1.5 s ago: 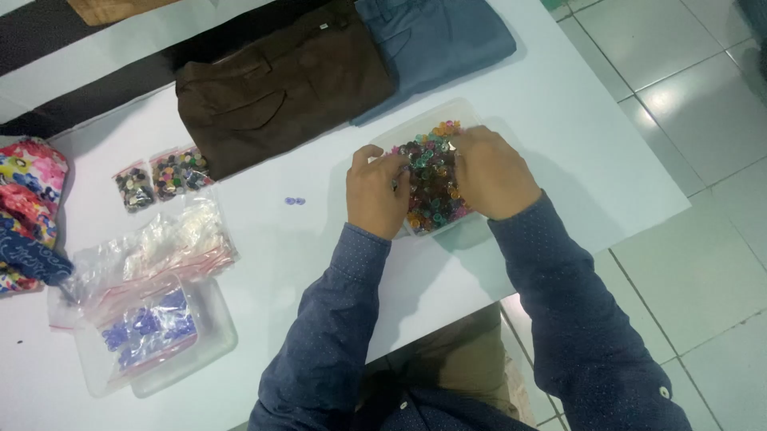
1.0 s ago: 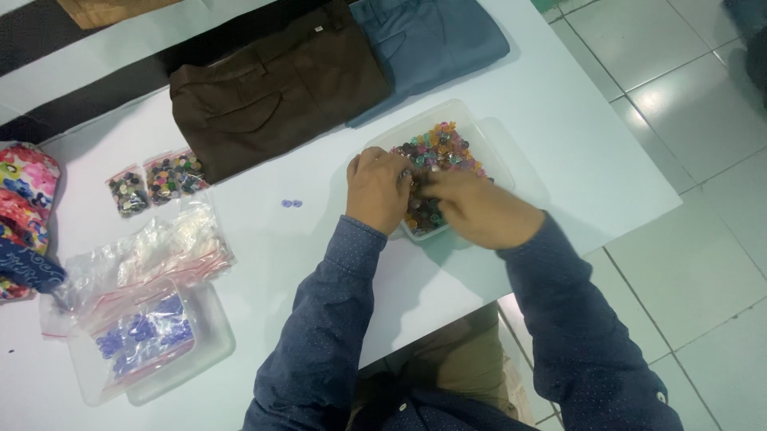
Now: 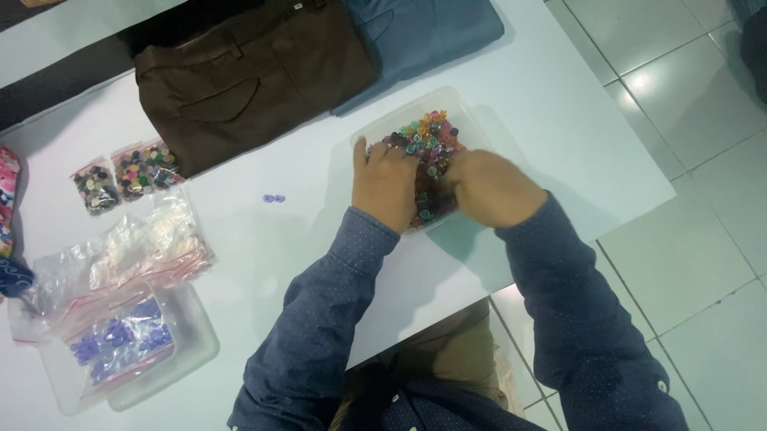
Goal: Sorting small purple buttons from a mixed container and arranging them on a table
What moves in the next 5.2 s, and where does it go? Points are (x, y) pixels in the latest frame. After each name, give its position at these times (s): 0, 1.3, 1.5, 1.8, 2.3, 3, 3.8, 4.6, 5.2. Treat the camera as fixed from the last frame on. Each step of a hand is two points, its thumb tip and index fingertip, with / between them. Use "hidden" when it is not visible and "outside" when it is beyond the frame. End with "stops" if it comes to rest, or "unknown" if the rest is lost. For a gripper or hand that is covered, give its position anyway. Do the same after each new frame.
small purple button: hidden hidden hidden hidden (293, 230) (273, 213) (268, 208) (275, 210) (275, 210)
small purple button: hidden hidden hidden hidden (306, 234) (277, 210) (279, 207) (283, 211) (283, 211)
left hand: (401, 185)/(407, 172) (406, 178)/(411, 165) (405, 180)/(404, 167) (385, 203)/(382, 192) (288, 245)/(283, 233) (265, 229)/(261, 221) (247, 215)/(247, 210) (288, 258)/(275, 243) (388, 203)/(387, 185)
right hand: (457, 186)/(446, 189) (435, 171)/(424, 158) (424, 174)/(416, 159) (396, 195)/(389, 180) (301, 251)/(288, 243) (267, 224)/(262, 220) (265, 205)/(264, 205) (302, 249)/(297, 238) (424, 185)/(417, 168)

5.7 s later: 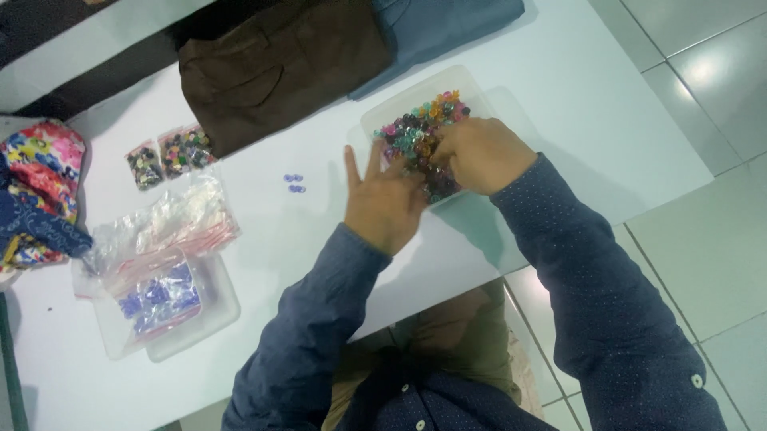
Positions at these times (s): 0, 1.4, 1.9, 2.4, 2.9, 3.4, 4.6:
left hand: (419, 196)/(420, 182) (370, 169)/(379, 149) (404, 152)/(403, 131) (368, 133)/(379, 117) (372, 142)/(381, 131) (375, 145)/(382, 132) (373, 149)/(384, 136)
right hand: (450, 156)/(440, 158) (421, 134)/(414, 133) (424, 134)/(415, 124) (425, 136)/(414, 126) (406, 139)/(404, 139) (438, 114)/(433, 113) (408, 167)/(407, 139)

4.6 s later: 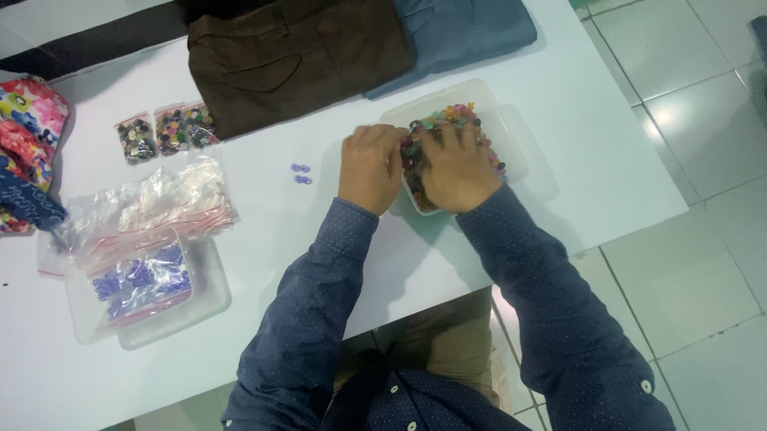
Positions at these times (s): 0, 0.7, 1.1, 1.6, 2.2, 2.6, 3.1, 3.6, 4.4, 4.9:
left hand: (394, 147)/(406, 135) (439, 173)/(441, 148) (417, 147)/(427, 126) (427, 141)/(437, 127) (444, 122)/(445, 122) (415, 146)/(426, 135) (427, 147)/(436, 140) (432, 143)/(436, 136) (441, 193)/(444, 186) (418, 172)/(415, 168)
right hand: (428, 168)/(427, 142) (479, 182)/(471, 187) (467, 173)/(458, 180) (467, 171)/(462, 184) (477, 160)/(472, 158) (475, 149)/(470, 142) (459, 157)/(449, 145) (468, 144)/(459, 109) (487, 156)/(465, 140) (466, 175)/(447, 164)

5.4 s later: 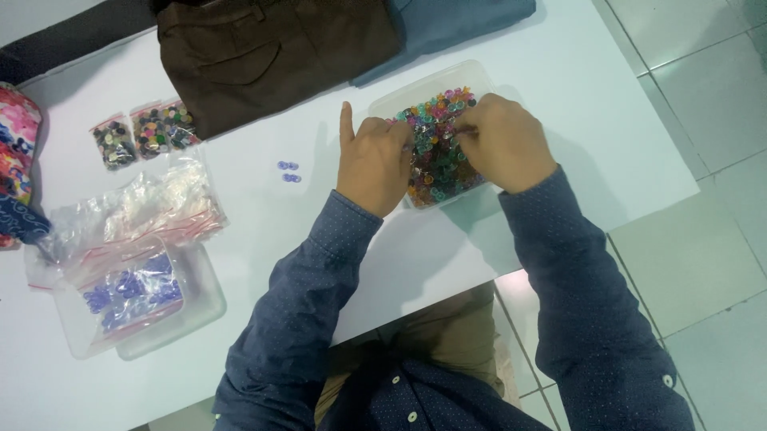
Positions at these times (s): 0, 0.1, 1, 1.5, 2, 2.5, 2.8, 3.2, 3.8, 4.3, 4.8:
small purple button: hidden hidden hidden (288, 192) (274, 196) (273, 204) (274, 207) (273, 202) (273, 201) (279, 195) (291, 187)
small purple button: hidden hidden hidden (309, 180) (281, 195) (280, 200) (284, 201) (286, 198) (282, 198) (287, 190) (297, 183)
left hand: (402, 153)/(406, 147) (403, 148)/(408, 143) (413, 128)/(421, 112) (300, 192)/(302, 179) (277, 200)/(278, 197) (274, 204)/(275, 197) (272, 206)/(269, 200) (272, 202)/(270, 194) (262, 184)/(261, 174) (273, 201)/(269, 198) (277, 209)/(274, 204)
right hand: (465, 134)/(459, 125) (451, 136)/(448, 127) (424, 126)/(423, 114) (316, 183)/(298, 171) (289, 198)/(282, 194) (289, 204)/(279, 193) (290, 202)/(284, 191) (291, 198)/(283, 190) (276, 180)/(274, 175) (281, 196)/(280, 190) (301, 202)/(299, 196)

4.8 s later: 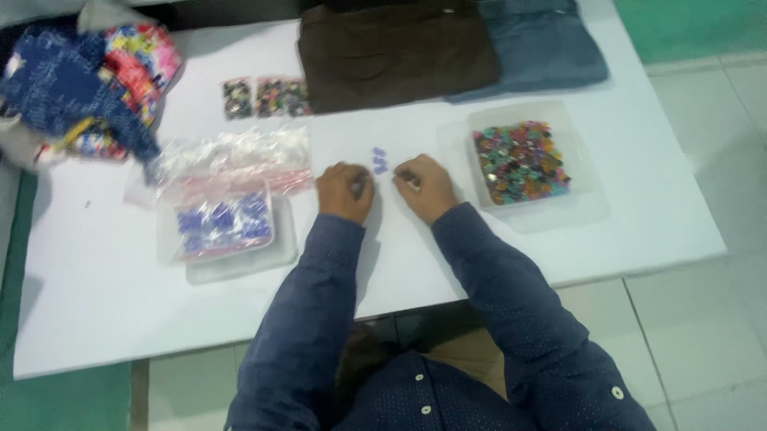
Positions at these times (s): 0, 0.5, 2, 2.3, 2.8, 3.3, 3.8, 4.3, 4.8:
left hand: (369, 180)/(368, 176) (439, 223)/(441, 206) (488, 147)/(492, 143) (490, 151)/(495, 143) (490, 153)/(492, 146) (527, 140)/(536, 125) (500, 140)/(507, 135) (501, 181)/(509, 152) (492, 152)/(503, 144)
right hand: (397, 177)/(396, 172) (460, 241)/(451, 223) (535, 161)/(529, 155) (536, 149)/(532, 134) (514, 141)/(511, 131) (537, 134)/(528, 128) (535, 157)/(524, 158) (579, 143)/(564, 132) (526, 139)/(524, 130)

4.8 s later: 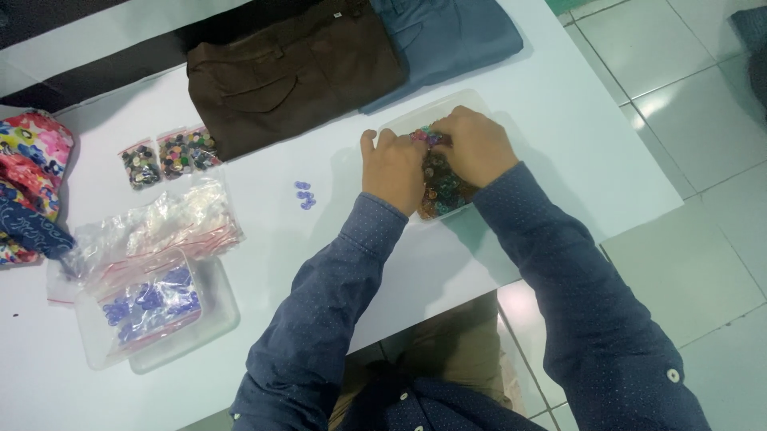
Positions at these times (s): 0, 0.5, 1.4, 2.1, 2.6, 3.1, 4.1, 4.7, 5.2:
left hand: (407, 167)/(417, 156) (418, 149)/(422, 143) (291, 228)/(288, 221) (295, 223)/(289, 213) (289, 225)/(289, 208) (286, 213)/(284, 191) (222, 258)/(212, 249) (148, 254)/(153, 246) (148, 250)/(158, 239)
right hand: (438, 145)/(434, 135) (443, 137)/(434, 132) (306, 214)/(301, 210) (302, 211)/(299, 206) (307, 206)/(294, 204) (306, 199)/(292, 188) (244, 248)/(236, 238) (179, 234)/(172, 233) (183, 240)/(182, 237)

